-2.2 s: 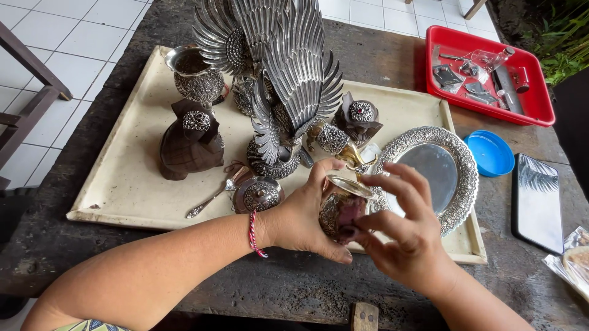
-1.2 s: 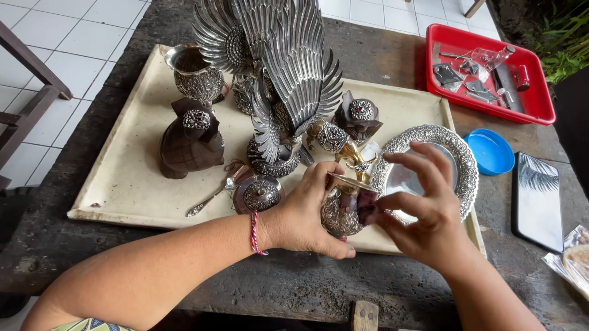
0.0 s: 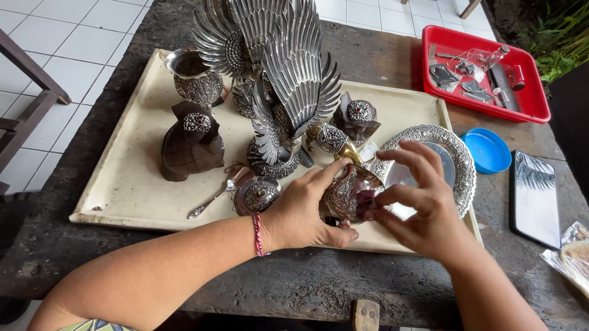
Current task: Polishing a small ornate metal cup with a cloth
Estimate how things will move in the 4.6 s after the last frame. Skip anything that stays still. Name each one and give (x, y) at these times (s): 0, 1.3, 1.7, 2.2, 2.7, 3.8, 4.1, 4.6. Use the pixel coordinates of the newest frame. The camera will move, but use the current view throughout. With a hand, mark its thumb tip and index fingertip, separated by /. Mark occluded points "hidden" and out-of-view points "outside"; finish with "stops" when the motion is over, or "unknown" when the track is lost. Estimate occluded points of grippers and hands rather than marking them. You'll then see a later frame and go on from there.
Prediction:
small ornate silver cup: (348, 194) (351, 194) (351, 194) (350, 195) (350, 197) (357, 202) (353, 197) (352, 198)
dark maroon polishing cloth: (366, 203) (342, 214) (346, 213) (360, 208) (375, 197) (388, 201) (380, 199) (387, 201)
left hand: (352, 237)/(345, 158) (343, 238)/(348, 162) (345, 236)/(348, 161) (340, 235)/(348, 161) (341, 236)/(348, 162) (343, 240)/(359, 173) (342, 233)/(349, 168) (365, 236)/(359, 174)
right hand: (366, 213)/(377, 207) (347, 222)/(356, 215) (349, 225)/(358, 215) (365, 215)/(375, 207) (380, 199)/(393, 195) (386, 206)/(375, 195) (378, 199)/(371, 186) (385, 201)/(372, 180)

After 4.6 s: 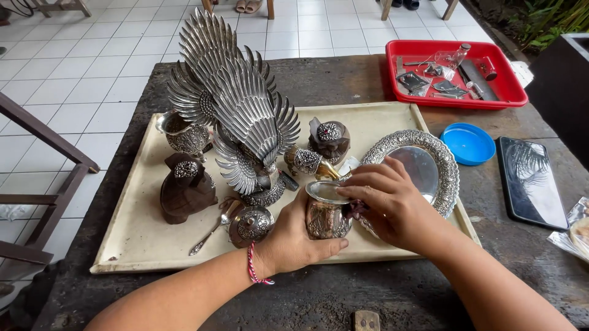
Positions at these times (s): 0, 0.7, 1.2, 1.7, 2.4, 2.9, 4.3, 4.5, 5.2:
small ornate silver cup: (328, 211) (332, 219) (336, 225) (332, 224) (335, 222) (332, 221) (334, 226) (329, 220) (333, 224)
dark maroon polishing cloth: (355, 209) (345, 223) (351, 238) (342, 241) (355, 232) (349, 233) (337, 246) (358, 218) (340, 230)
left hand: (345, 245)/(332, 189) (345, 252)/(334, 198) (341, 261)/(343, 199) (338, 258)/(339, 199) (336, 259)/(336, 194) (337, 258)/(333, 196) (338, 265)/(339, 200) stops
right hand: (354, 209)/(339, 192) (345, 220)/(324, 200) (353, 240)/(334, 214) (341, 242)/(327, 216) (360, 236)/(338, 199) (347, 233)/(327, 209) (345, 249)/(342, 240) (362, 218)/(366, 215) (343, 233)/(355, 221)

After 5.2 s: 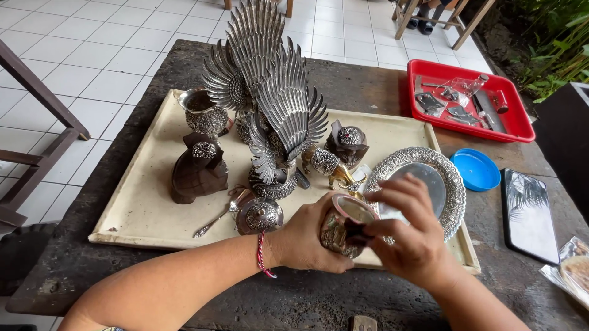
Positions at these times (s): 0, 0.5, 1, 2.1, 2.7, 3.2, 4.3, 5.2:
small ornate silver cup: (347, 226) (334, 213) (338, 216) (332, 207) stops
dark maroon polishing cloth: (357, 233) (365, 226) (395, 190) (348, 217) (342, 221) (355, 208) (355, 211) (342, 223)
left hand: (350, 265)/(356, 204) (344, 252)/(349, 193) (346, 257)/(347, 198) (342, 245)/(347, 191) (345, 246)/(348, 201) (347, 246)/(346, 193) (345, 249)/(346, 196) (343, 254)/(333, 183)
right hand: (360, 237)/(373, 226) (368, 220)/(368, 214) (409, 195)/(411, 193) (350, 232)/(345, 223) (346, 236)/(341, 229) (355, 216)/(355, 207) (356, 212)/(357, 203) (348, 234)/(344, 225)

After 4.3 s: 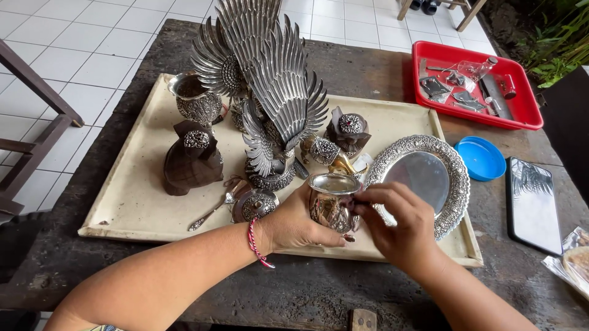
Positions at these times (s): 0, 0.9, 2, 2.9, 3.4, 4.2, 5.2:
dark maroon polishing cloth: (356, 204) (342, 217) (341, 223) (355, 211) (340, 226) stops
left hand: (345, 243)/(346, 188) (343, 248)/(332, 174) (345, 249)/(335, 179) stops
right hand: (357, 206)/(358, 196) (348, 228)/(344, 219) (341, 237)/(340, 229) (356, 209)/(360, 202) (340, 234)/(342, 227) stops

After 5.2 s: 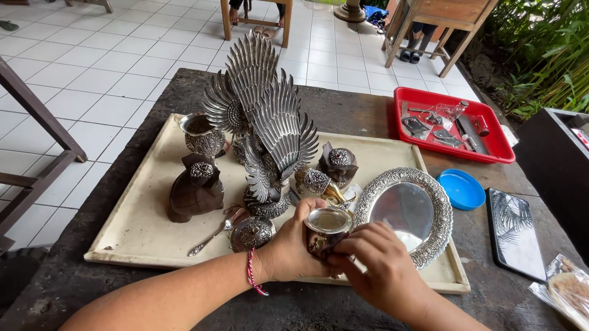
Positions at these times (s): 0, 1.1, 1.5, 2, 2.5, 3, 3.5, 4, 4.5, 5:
dark maroon polishing cloth: (334, 247) (333, 250) (335, 248) (349, 233) (340, 244) (336, 246) (351, 232) (334, 249) (347, 238) (337, 245)
right hand: (329, 258)/(335, 250) (330, 259)/(336, 252) (330, 258)/(336, 251) (345, 235)/(352, 232) (337, 251)/(340, 248) (334, 257)/(341, 248) (348, 237)/(352, 230) (330, 260)/(335, 255) (344, 244)/(349, 235) (334, 256)/(337, 252)

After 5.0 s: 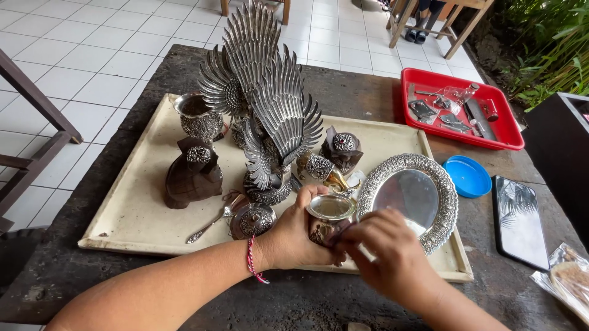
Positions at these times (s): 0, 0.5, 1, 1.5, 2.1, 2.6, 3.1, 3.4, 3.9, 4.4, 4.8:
dark maroon polishing cloth: (340, 234) (342, 232) (352, 223) (335, 238) (344, 232) (342, 232) (350, 226) (356, 221) (337, 239) (354, 220) (355, 219)
right hand: (336, 245)/(339, 240) (339, 242)/(346, 235) (348, 230)/(354, 223) (333, 251)/(340, 243) (344, 236)/(350, 230) (340, 244)/(347, 235) (347, 233)/(354, 228) (356, 228)/(359, 223) (335, 250)/(343, 244) (352, 225)/(359, 217) (357, 221)/(361, 218)

